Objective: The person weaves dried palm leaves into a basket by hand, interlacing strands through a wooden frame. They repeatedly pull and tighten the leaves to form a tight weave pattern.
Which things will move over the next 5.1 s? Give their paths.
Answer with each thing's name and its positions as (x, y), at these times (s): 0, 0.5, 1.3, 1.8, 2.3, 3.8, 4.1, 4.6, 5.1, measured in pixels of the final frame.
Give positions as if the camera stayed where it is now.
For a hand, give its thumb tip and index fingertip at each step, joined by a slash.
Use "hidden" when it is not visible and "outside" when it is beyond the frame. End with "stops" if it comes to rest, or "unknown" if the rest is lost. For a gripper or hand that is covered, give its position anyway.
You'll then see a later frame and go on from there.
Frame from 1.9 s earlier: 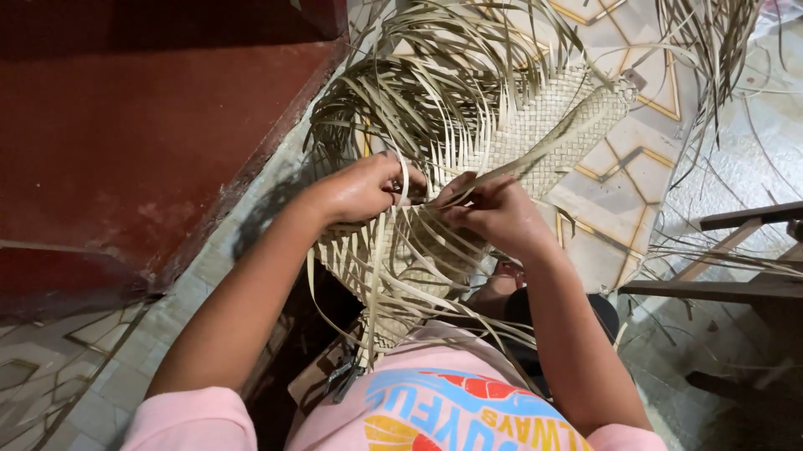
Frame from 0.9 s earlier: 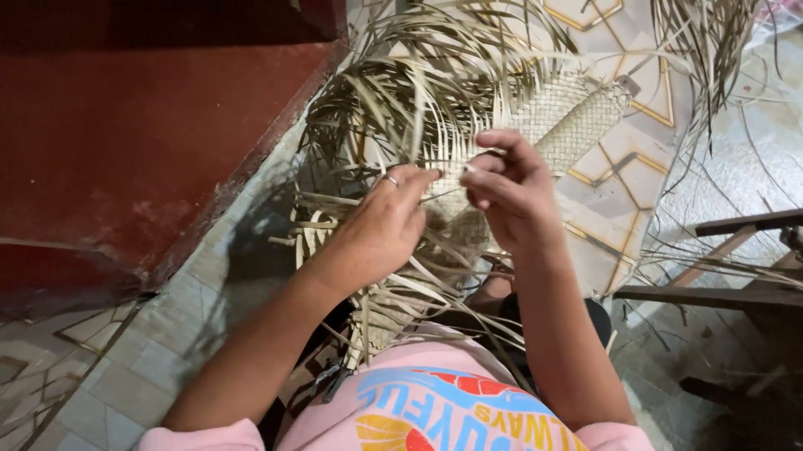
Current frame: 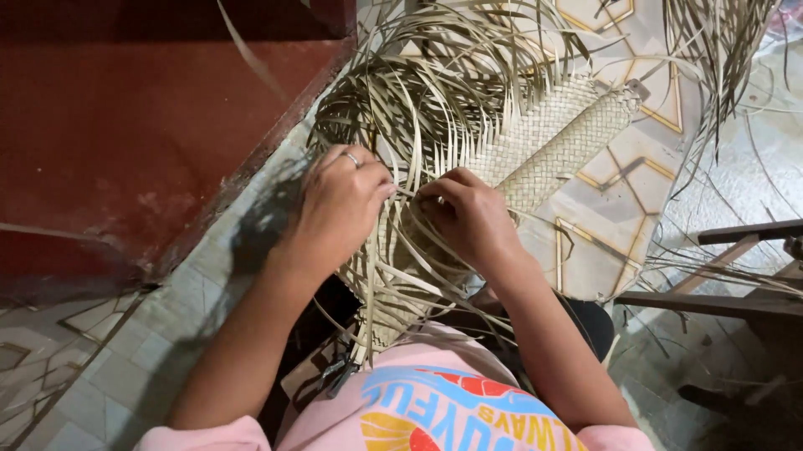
left hand: (392, 187)/(388, 182) (391, 209)/(392, 218) (393, 209)/(387, 209) (384, 207)/(390, 208) (366, 176)/(380, 194) (403, 204)/(410, 204) (393, 194)/(413, 195) (391, 195)/(392, 202) (387, 193)/(384, 202)
right hand: (426, 205)/(420, 194) (420, 210)/(414, 170) (419, 186)/(430, 176) (411, 188)/(413, 190) (410, 181)/(420, 183) (416, 272)/(436, 264) (607, 189)/(601, 193) (430, 248)/(417, 178) (403, 197)/(409, 192)

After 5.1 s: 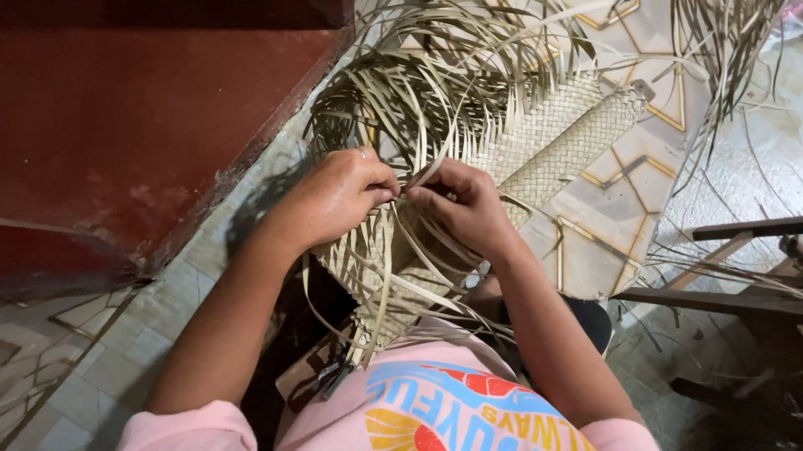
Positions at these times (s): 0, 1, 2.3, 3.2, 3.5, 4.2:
left hand: (390, 197)/(387, 205) (400, 192)/(386, 199) (417, 206)/(405, 219) (417, 207)/(407, 217) (408, 198)/(417, 199) (417, 199)/(410, 208)
right hand: (407, 201)/(413, 196) (415, 186)/(420, 183) (427, 224)/(429, 222) (516, 160)/(510, 179) (443, 201)/(440, 191) (438, 166)/(446, 166)

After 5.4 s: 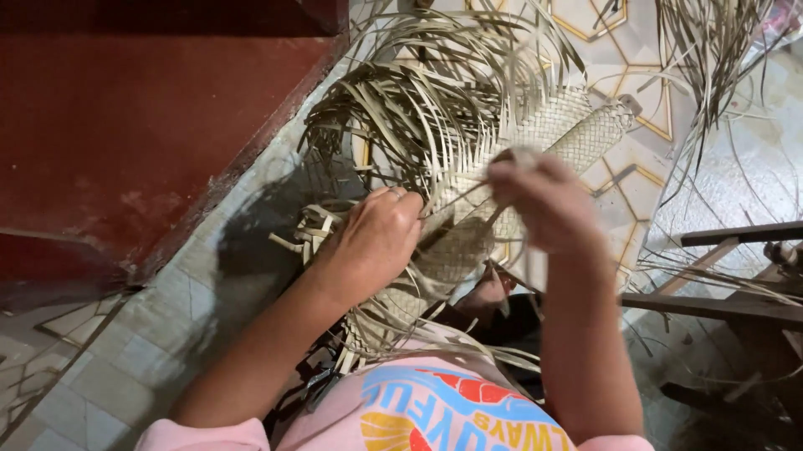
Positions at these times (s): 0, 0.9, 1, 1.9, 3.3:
right hand: (490, 172)/(491, 177) (448, 266)/(458, 247) (468, 241)/(486, 228) (508, 206)/(513, 194) (494, 230)/(495, 213)

